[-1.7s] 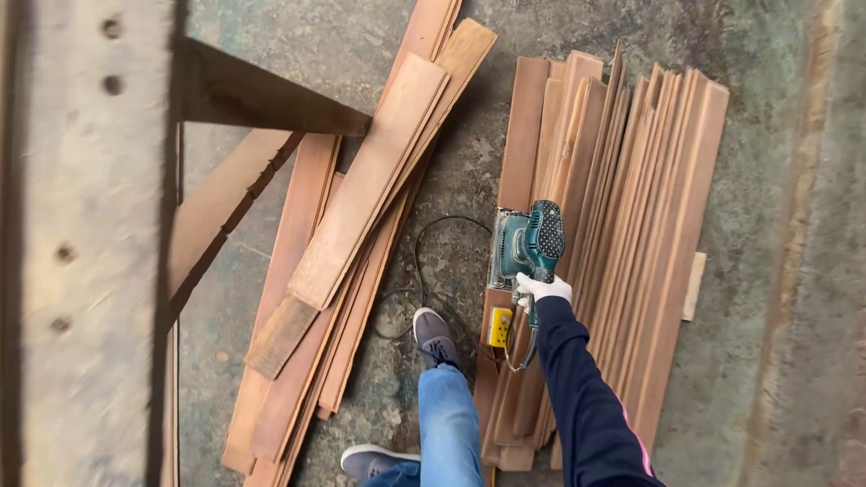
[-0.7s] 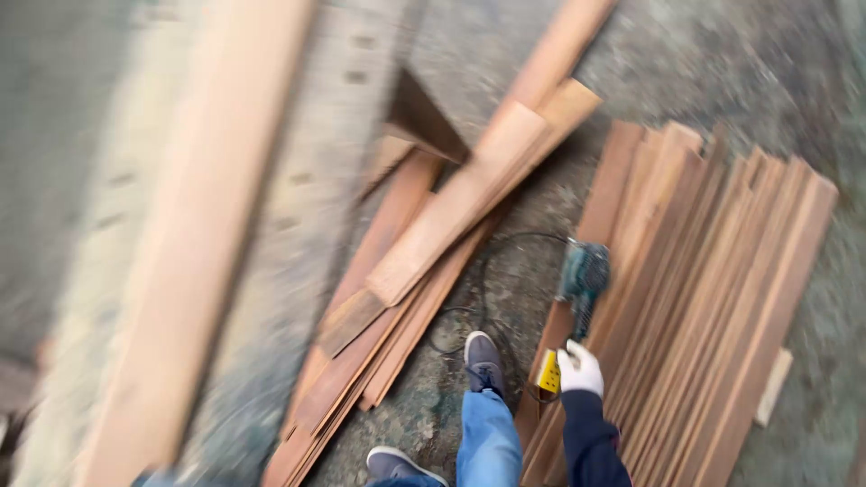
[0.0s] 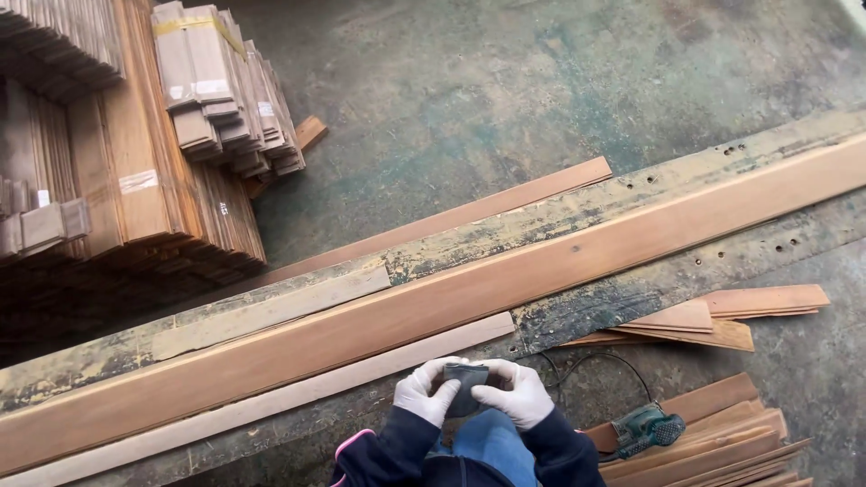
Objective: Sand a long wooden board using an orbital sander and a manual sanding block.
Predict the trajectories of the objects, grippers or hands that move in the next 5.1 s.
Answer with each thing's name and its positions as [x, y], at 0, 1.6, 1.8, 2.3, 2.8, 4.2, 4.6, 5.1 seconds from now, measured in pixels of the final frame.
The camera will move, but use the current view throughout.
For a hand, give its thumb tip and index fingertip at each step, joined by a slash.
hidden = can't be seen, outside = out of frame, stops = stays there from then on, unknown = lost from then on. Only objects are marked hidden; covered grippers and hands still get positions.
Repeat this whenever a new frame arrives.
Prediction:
long reddish wooden board: [440, 300] [107, 425] [86, 431] [174, 449] hidden outside outside outside
dark gray hand sanding block: [464, 387] [62, 483] outside outside outside outside outside outside
left hand: [460, 384]/[464, 364] outside outside outside unknown
right hand: [482, 387]/[472, 367] [68, 481]/[60, 474] outside outside outside outside outside outside

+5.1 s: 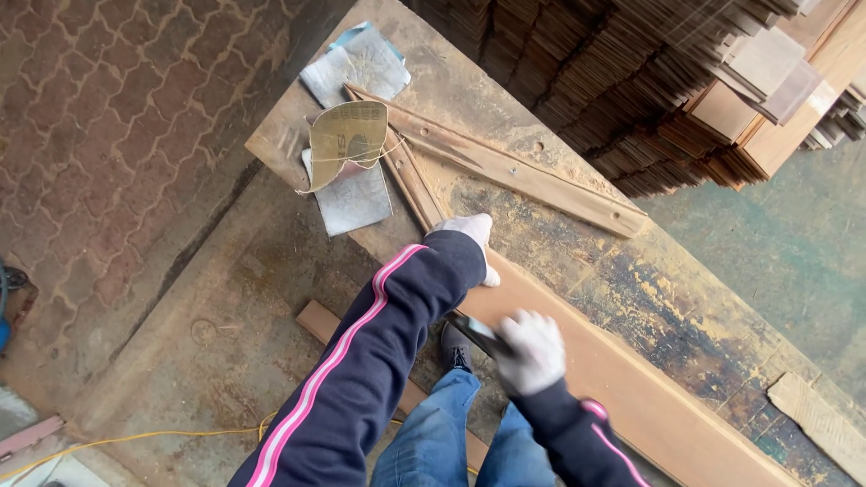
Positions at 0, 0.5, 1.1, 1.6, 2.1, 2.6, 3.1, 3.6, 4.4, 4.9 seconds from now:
long reddish wooden board: [629, 395] [618, 391] [593, 366] [590, 372] [601, 379] [601, 380] [608, 391] [607, 388] [670, 430] [641, 411]
dark gray hand sanding block: [482, 335] [463, 315] [474, 347] [471, 332] [485, 345] [488, 336] [480, 347] [466, 332] [508, 359] [431, 307]
left hand: [493, 281]/[479, 240] [493, 280]/[479, 238] [486, 277]/[473, 235] [484, 277]/[472, 235] [481, 276]/[468, 233] [482, 273]/[469, 229] [480, 276]/[468, 234] [480, 276]/[467, 236] [474, 272]/[457, 235] [472, 274]/[456, 237]
right hand: [484, 336]/[497, 336] [477, 322]/[485, 320] [494, 351]/[484, 339] [469, 336]/[474, 323] [481, 344]/[486, 335] [487, 332]/[498, 330] [483, 346]/[495, 345] [475, 333]/[477, 327] [524, 364]/[532, 359] [447, 318]/[452, 315]

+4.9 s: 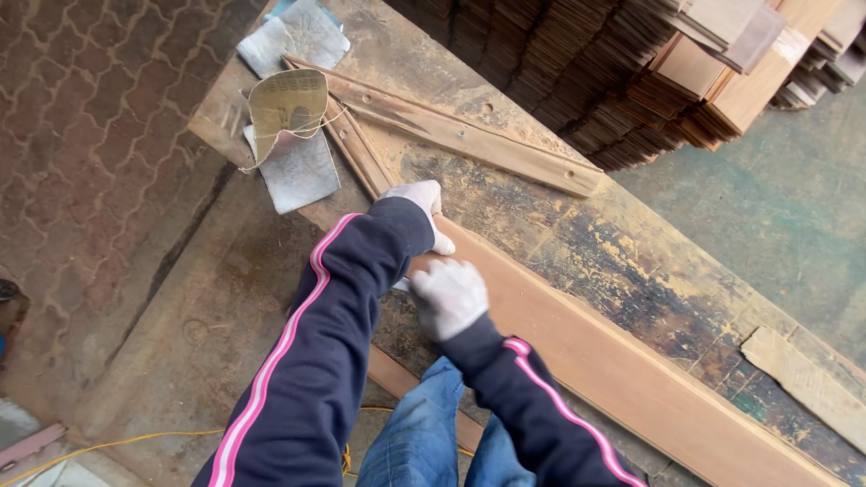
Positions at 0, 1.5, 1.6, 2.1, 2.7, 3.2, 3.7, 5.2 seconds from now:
long reddish wooden board: [616, 379] [625, 373] [618, 367] [601, 367] [639, 381] [640, 389] [653, 396] [585, 360]
dark gray hand sanding block: [405, 285] [533, 372] [510, 351] [479, 326] [513, 350] [522, 356] [524, 358] [388, 279]
left hand: [446, 250]/[429, 215] [449, 261]/[431, 242] [448, 259]/[430, 241] [447, 263]/[429, 243] [447, 260]/[428, 241] [445, 262]/[428, 242] [446, 261]/[428, 243] [399, 236]/[377, 210]
right hand: [422, 296]/[425, 292] [531, 364]/[539, 361] [513, 351]/[522, 350] [485, 323]/[497, 325] [529, 358]/[535, 355] [536, 362]/[536, 349] [538, 360]/[539, 347] [402, 284]/[408, 280]

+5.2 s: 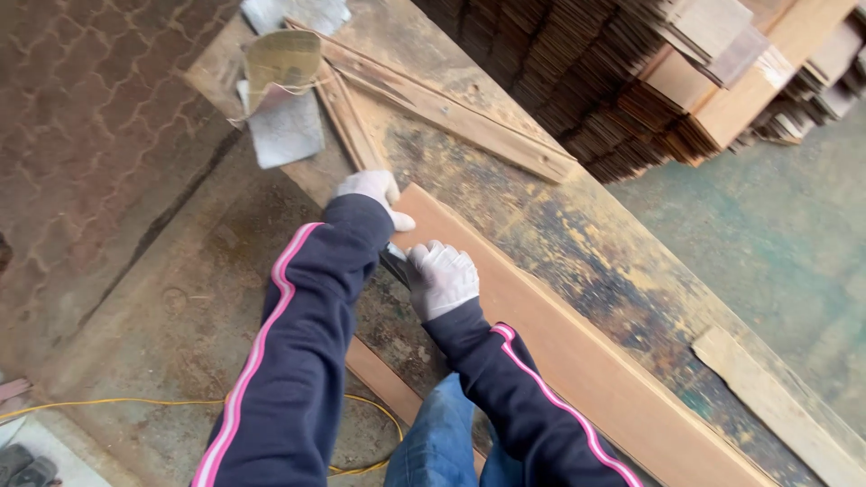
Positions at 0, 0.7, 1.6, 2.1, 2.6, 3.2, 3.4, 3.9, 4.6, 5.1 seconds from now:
long reddish wooden board: [575, 358] [658, 439] [625, 414] [623, 416] [675, 459] [709, 471] [728, 483] [713, 471] [725, 460] [623, 429]
dark gray hand sanding block: [396, 261] outside [488, 358] [501, 369] [603, 460] outside [590, 435] [583, 437] [667, 483] [447, 312]
left hand: [410, 225]/[392, 200] [493, 312]/[468, 239] [488, 321]/[480, 260] [492, 323]/[484, 266] [493, 322]/[485, 259] [489, 326]/[475, 255] [482, 324]/[465, 253] [485, 331]/[469, 261] [482, 327]/[461, 259] [377, 352]/[360, 325]
right hand: [409, 267]/[415, 264] [662, 486]/[671, 485] [492, 360]/[502, 357] [518, 379]/[522, 375] [607, 455]/[615, 460] outside [597, 438]/[612, 445] [585, 434]/[598, 438] [669, 482]/[681, 480] [453, 311]/[465, 315]

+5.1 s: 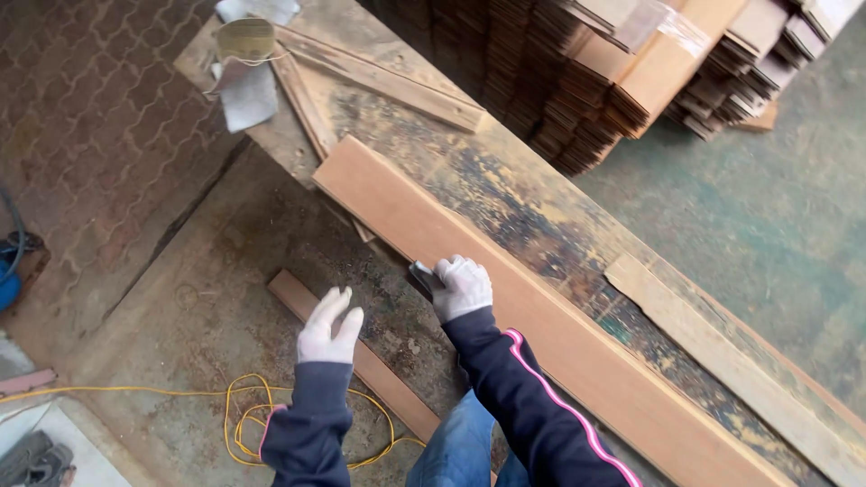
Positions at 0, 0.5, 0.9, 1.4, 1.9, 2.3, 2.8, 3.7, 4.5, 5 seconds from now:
long reddish wooden board: [555, 338] [555, 338] [708, 483] outside outside outside outside outside [727, 485] outside
dark gray hand sanding block: [424, 277] [512, 375] outside outside outside outside outside outside outside outside
left hand: [360, 311]/[347, 288] [384, 334]/[373, 307] [575, 412]/[545, 349] [568, 407]/[532, 332] [568, 408]/[527, 333] [570, 408]/[530, 333] [570, 405]/[531, 331] [565, 400]/[529, 326] [564, 401]/[526, 329] [564, 408]/[540, 341]
right hand: [429, 277]/[440, 279] [520, 373]/[528, 377] outside outside outside outside outside outside outside outside

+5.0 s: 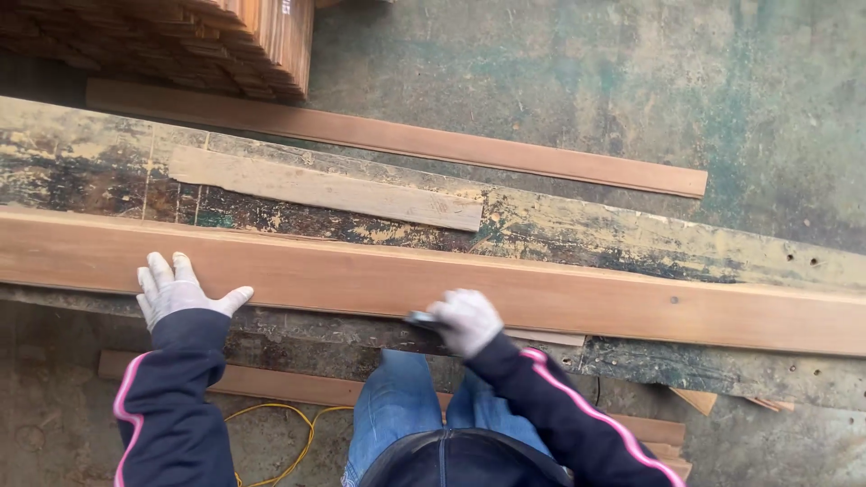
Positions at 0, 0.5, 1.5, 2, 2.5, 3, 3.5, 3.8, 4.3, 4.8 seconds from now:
long reddish wooden board: [440, 287] [466, 285] [474, 290] [417, 284] [422, 273] [472, 291] [468, 291] [467, 289] [408, 269] [337, 251]
dark gray hand sanding block: [426, 322] [459, 331] [584, 344] [516, 339] [382, 318] [510, 323] [497, 328] [533, 328] [474, 315] [285, 296]
left hand: [251, 291]/[176, 247] [377, 311]/[317, 266] [377, 307]/[318, 260] [322, 298]/[281, 260] [307, 300]/[268, 261] [306, 300]/[269, 266] [351, 300]/[290, 269] [353, 298]/[291, 266] [327, 266]/[277, 236] [216, 257]/[174, 224]
right hand: [436, 320]/[436, 317] [475, 330]/[481, 330] [582, 340]/[586, 338] [511, 332]/[522, 332] [398, 317]/[406, 318] [520, 321]/[527, 326] [506, 327]/[511, 330] [533, 327]/[540, 330] [482, 314]/[487, 315] [295, 295]/[304, 297]

